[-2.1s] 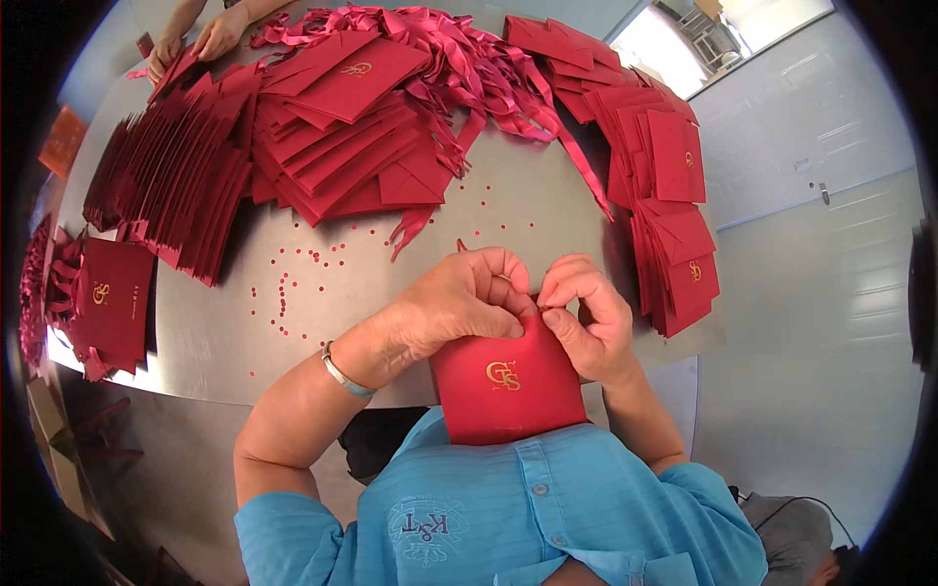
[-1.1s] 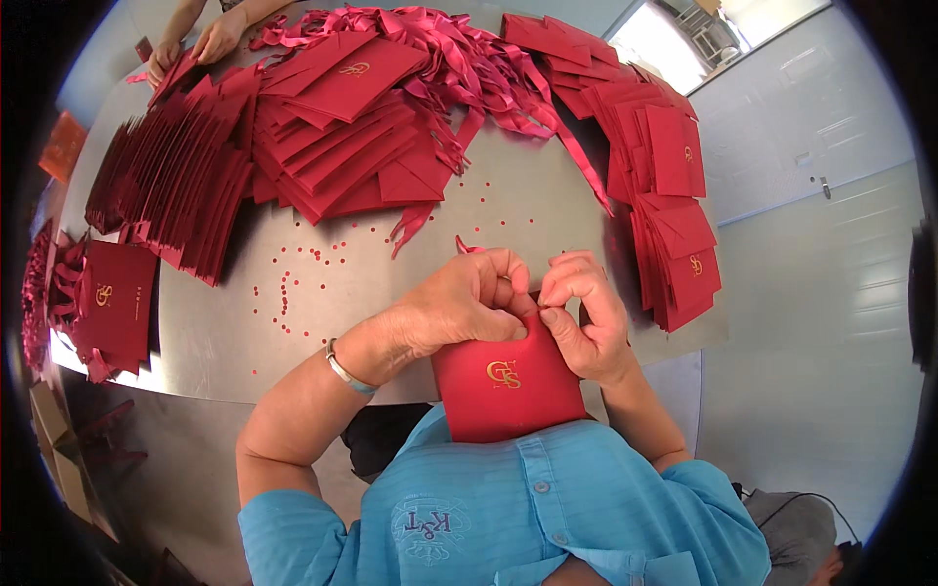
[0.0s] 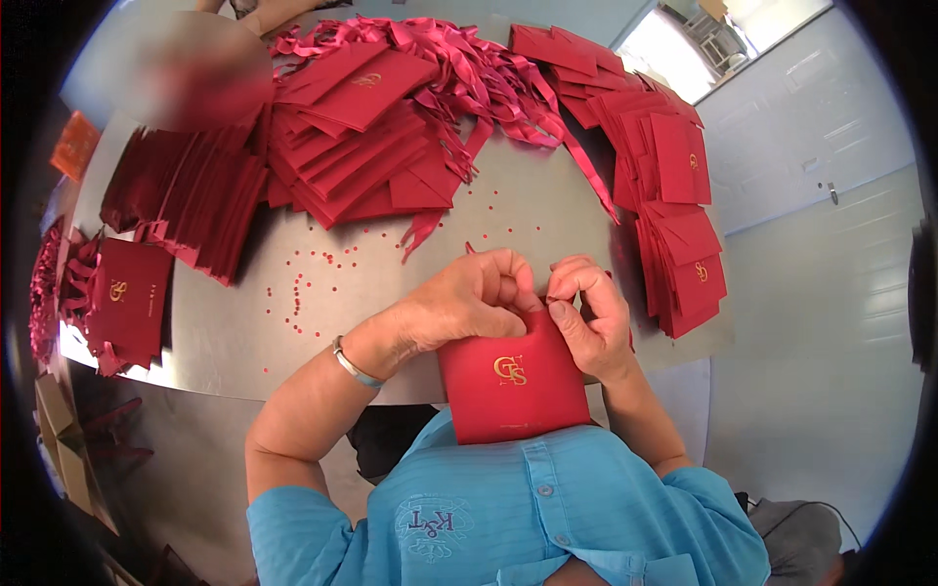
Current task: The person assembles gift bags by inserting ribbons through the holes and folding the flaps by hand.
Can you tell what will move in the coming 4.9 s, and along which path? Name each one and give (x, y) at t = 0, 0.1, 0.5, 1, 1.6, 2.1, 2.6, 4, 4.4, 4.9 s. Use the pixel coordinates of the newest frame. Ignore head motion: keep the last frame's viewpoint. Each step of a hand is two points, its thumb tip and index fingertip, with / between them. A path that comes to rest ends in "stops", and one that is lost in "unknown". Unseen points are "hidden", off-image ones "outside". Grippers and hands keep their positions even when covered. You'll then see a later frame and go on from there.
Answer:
red gift bag with gold logo: (513, 375) (503, 382) (511, 394) (490, 423) (405, 458) (398, 467) (421, 480) (443, 454) (448, 450) (445, 443)
pink satin ribbon: (472, 249) (457, 271) (408, 349) (398, 397) hidden hidden (349, 458) (369, 435) (373, 428) (373, 422)
left hand: (524, 331)/(530, 294) (519, 342)/(525, 309) (532, 344)/(532, 311) (506, 373)/(492, 341) (436, 423)/(420, 389) (414, 432)/(392, 406) (441, 449)/(416, 424) (458, 428)/(439, 405) (458, 412)/(448, 391) (461, 405)/(447, 380)
right hand: (548, 307)/(561, 300) (543, 311)/(550, 304) (555, 318)/(555, 318) (520, 366)/(511, 361) (416, 395)/(409, 383) (400, 420)/(393, 407) (432, 438)/(416, 414) (460, 374)/(456, 367) stops

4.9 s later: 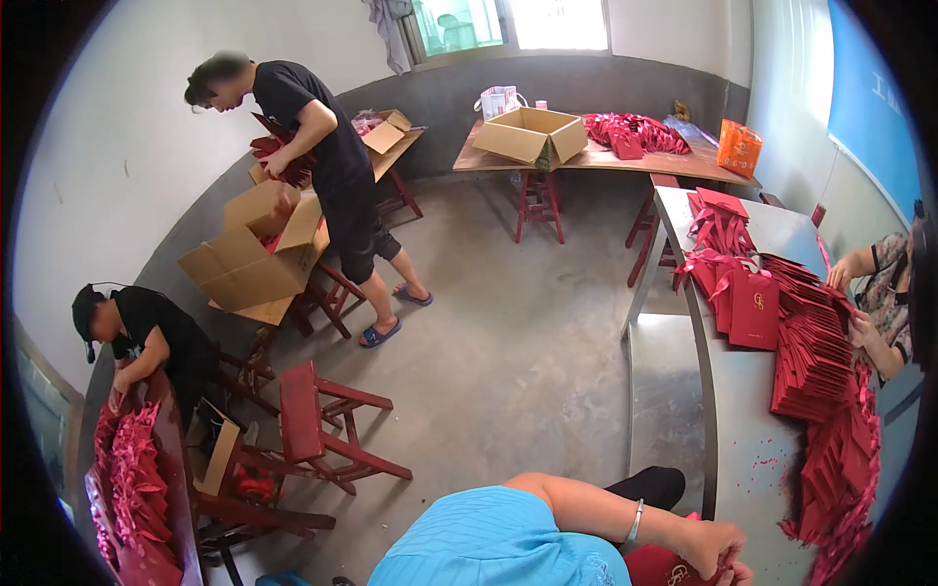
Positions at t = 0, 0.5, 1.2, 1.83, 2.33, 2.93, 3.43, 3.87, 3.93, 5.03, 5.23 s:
red gift bag with gold logo: (663, 567) (665, 569) (667, 569) (663, 561) (662, 563) (663, 564) (661, 574) hidden hidden (695, 534) (691, 542)
pink satin ribbon: (690, 516) (691, 516) (694, 515) hidden hidden hidden hidden hidden (730, 553) (709, 532) (702, 529)
left hand: (704, 574)/(722, 562) (706, 571)/(721, 561) (708, 570)/(722, 560) (708, 570)/(726, 558) (707, 570)/(725, 559) (708, 570)/(724, 559) (707, 572)/(721, 562) (768, 543)/(758, 550) (777, 522)/(765, 543) (729, 459)/(709, 531) (719, 466)/(699, 542)
right hand: (731, 570)/(732, 562) (731, 569)/(730, 565) (734, 568)/(734, 561) (730, 562)/(731, 558) (730, 563)/(730, 558) (731, 563)/(731, 557) (729, 571)/(729, 565) (720, 574)/(724, 575) (722, 576)/(725, 578) stops

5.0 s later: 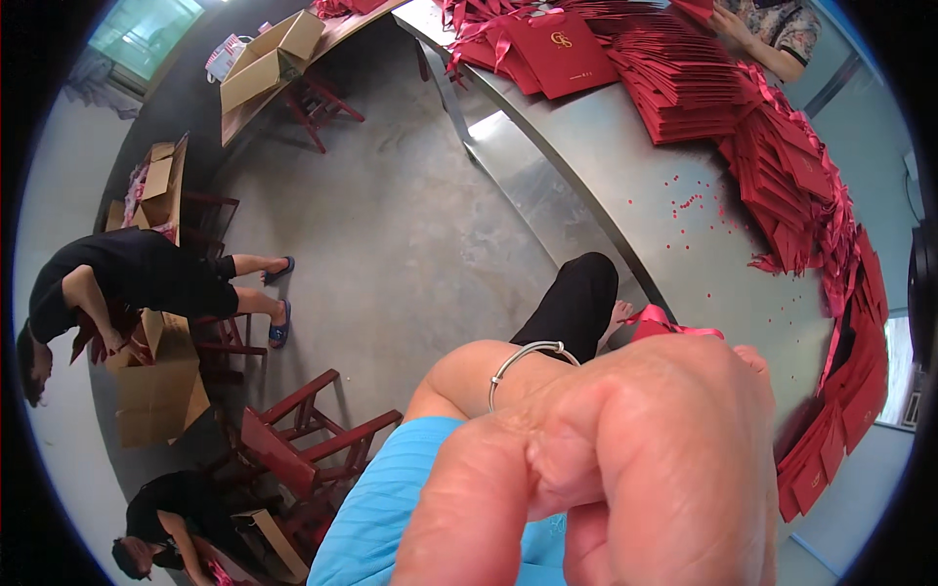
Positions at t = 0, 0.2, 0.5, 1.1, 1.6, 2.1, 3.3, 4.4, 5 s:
red gift bag with gold logo: (652, 331) (654, 343) (656, 360) (658, 393) (667, 387) (678, 389) (680, 406) (664, 404) (666, 405)
pink satin ribbon: (667, 321) (657, 320) (653, 314) (673, 330) (688, 325) (719, 328) (719, 328) (697, 311) (694, 306)
pink satin ribbon: hidden hidden hidden (754, 361) (763, 363) (770, 373) (772, 366) (765, 380) (764, 379)
left hand: (373, 482)/(506, 566) (356, 507)/(493, 585) (328, 531)/outside (484, 336)/(480, 349) (518, 327)/(505, 326) (535, 312)/(530, 303) (691, 370)/(720, 351) (673, 365)/(696, 339) (673, 363)/(696, 333)
right hand: (729, 367)/(731, 366) (728, 369)/(729, 369) (727, 369)/(729, 369) (729, 373)/(731, 372) (731, 366)/(733, 365) (732, 368)/(736, 371) (729, 362)/(731, 359) (711, 346)/(711, 343) (704, 344)/(704, 340)

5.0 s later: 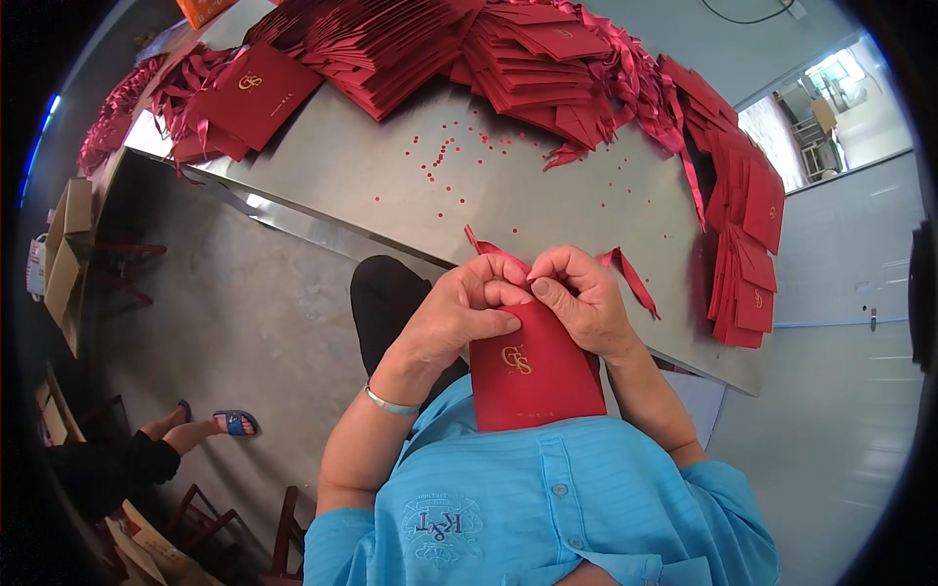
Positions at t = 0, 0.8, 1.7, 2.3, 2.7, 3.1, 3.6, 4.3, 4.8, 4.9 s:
pink satin ribbon: (500, 255) (495, 255) (495, 253) (483, 252) (483, 253) (497, 252) (488, 255) (501, 256) (521, 261) (506, 267)
pink satin ribbon: (627, 274) (629, 274) (630, 273) (630, 270) (632, 270) (634, 270) (583, 326) (556, 307) (647, 278) (637, 279)
left hand: (513, 323)/(519, 278) (521, 325)/(513, 284) (525, 316)/(517, 276) (526, 318)/(516, 281) (527, 318)/(518, 287) (526, 315)/(516, 279) (524, 313)/(522, 295) (535, 315)/(533, 305) (541, 307)/(541, 301) (524, 309)/(525, 300)
right hand: (535, 284)/(534, 279) (530, 289)/(534, 280) (534, 285)/(541, 277) (533, 281)/(540, 273) (532, 284)/(540, 273) (543, 274)/(550, 266) (562, 311)/(568, 312) (574, 306)/(575, 309) (565, 327)/(573, 322) (548, 328)/(555, 322)

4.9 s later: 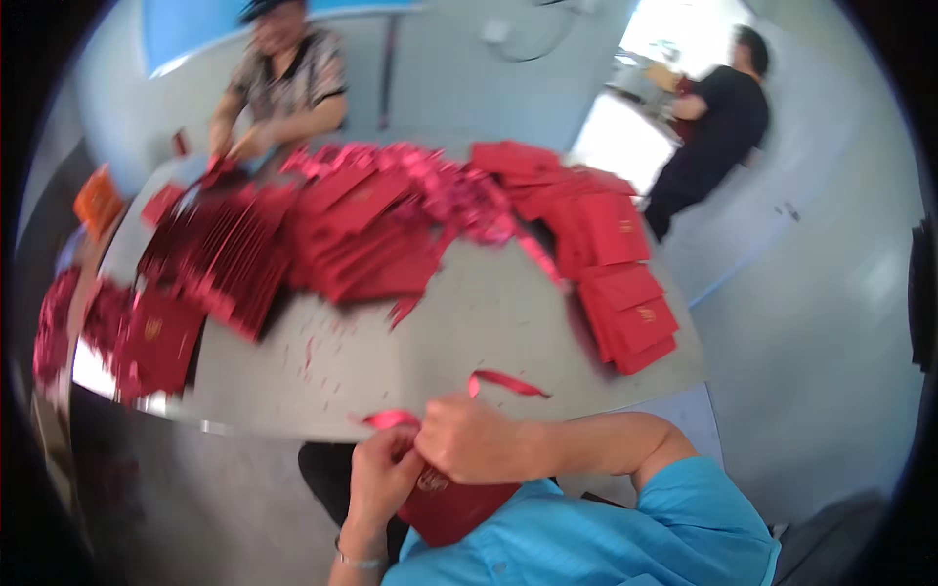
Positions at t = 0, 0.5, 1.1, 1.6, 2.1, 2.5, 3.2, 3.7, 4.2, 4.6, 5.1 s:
red gift bag with gold logo: (451, 495) (450, 486) (451, 495) (466, 484) (475, 493) (473, 493) (481, 489) (480, 478) stops
pink satin ribbon: (390, 420) (388, 408) (394, 414) (401, 408) (406, 414) (422, 411) (417, 409) (469, 389) stops
pink satin ribbon: (498, 381) (505, 370) (513, 381) (479, 421) (492, 440) (496, 449) (505, 451) (507, 440) stops
left hand: (419, 447)/(417, 439) (414, 438)/(416, 427) (417, 447)/(422, 435) (446, 444)/(440, 428) (459, 455)/(447, 440) (460, 462)/(455, 445) (468, 453)/(462, 439) (467, 438)/(460, 427) stops
right hand: (441, 455)/(443, 448) (432, 443)/(433, 439) (441, 448)/(445, 443) (446, 415)/(432, 419) (460, 442)/(440, 441) (428, 391)/(431, 383) (425, 404)/(433, 388) (458, 356)/(465, 352) (489, 366)/(480, 358) (474, 358)/(471, 354) (484, 348)/(474, 340)

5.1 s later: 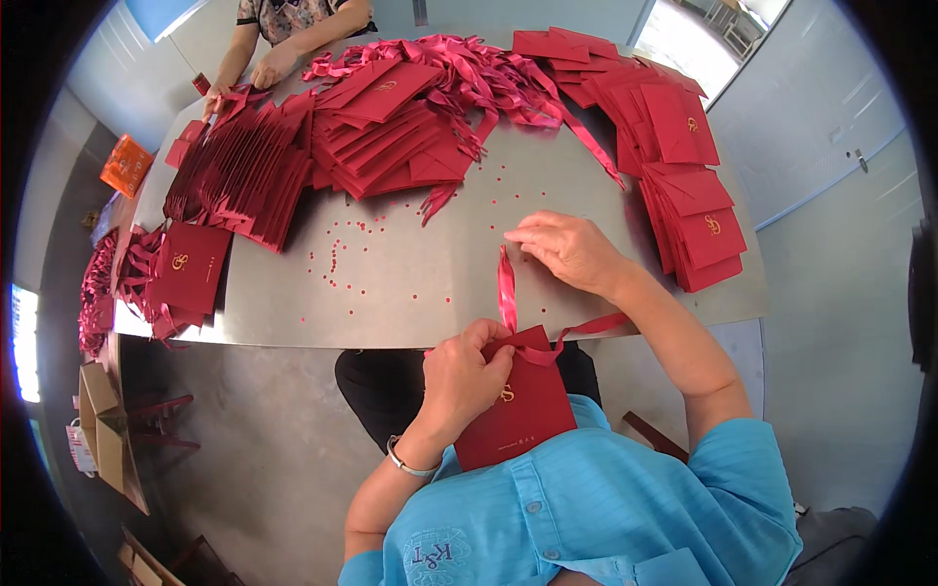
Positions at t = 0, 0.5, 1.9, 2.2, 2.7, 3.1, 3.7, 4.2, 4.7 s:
red gift bag with gold logo: (514, 400) (513, 400) (505, 399) (522, 391) (516, 379) (516, 366) (504, 391) (498, 396) (482, 390)
pink satin ribbon: (507, 293) (497, 287) (478, 301) (488, 292) (464, 288) (460, 280) (449, 293) (460, 294) (461, 300)
pink satin ribbon: (548, 356) (556, 336) (593, 331) (583, 315) (552, 308) (539, 314) (483, 284) (487, 286) (481, 281)
left hand: (506, 351)/(501, 337) (494, 345)/(498, 332) (507, 339)/(508, 324) (520, 333)/(523, 321) (509, 325)/(515, 314) (509, 318)/(514, 308) (498, 334)/(482, 296) (473, 342)/(481, 308) (421, 358)/(440, 335)
right hand: (527, 252)/(515, 242) (577, 348)/(567, 358) (590, 320)/(576, 318) (625, 337)/(618, 314) (580, 310)/(572, 305) (543, 314)/(537, 298) (520, 322)/(515, 321) (508, 338)/(510, 330) (504, 340)/(506, 332)

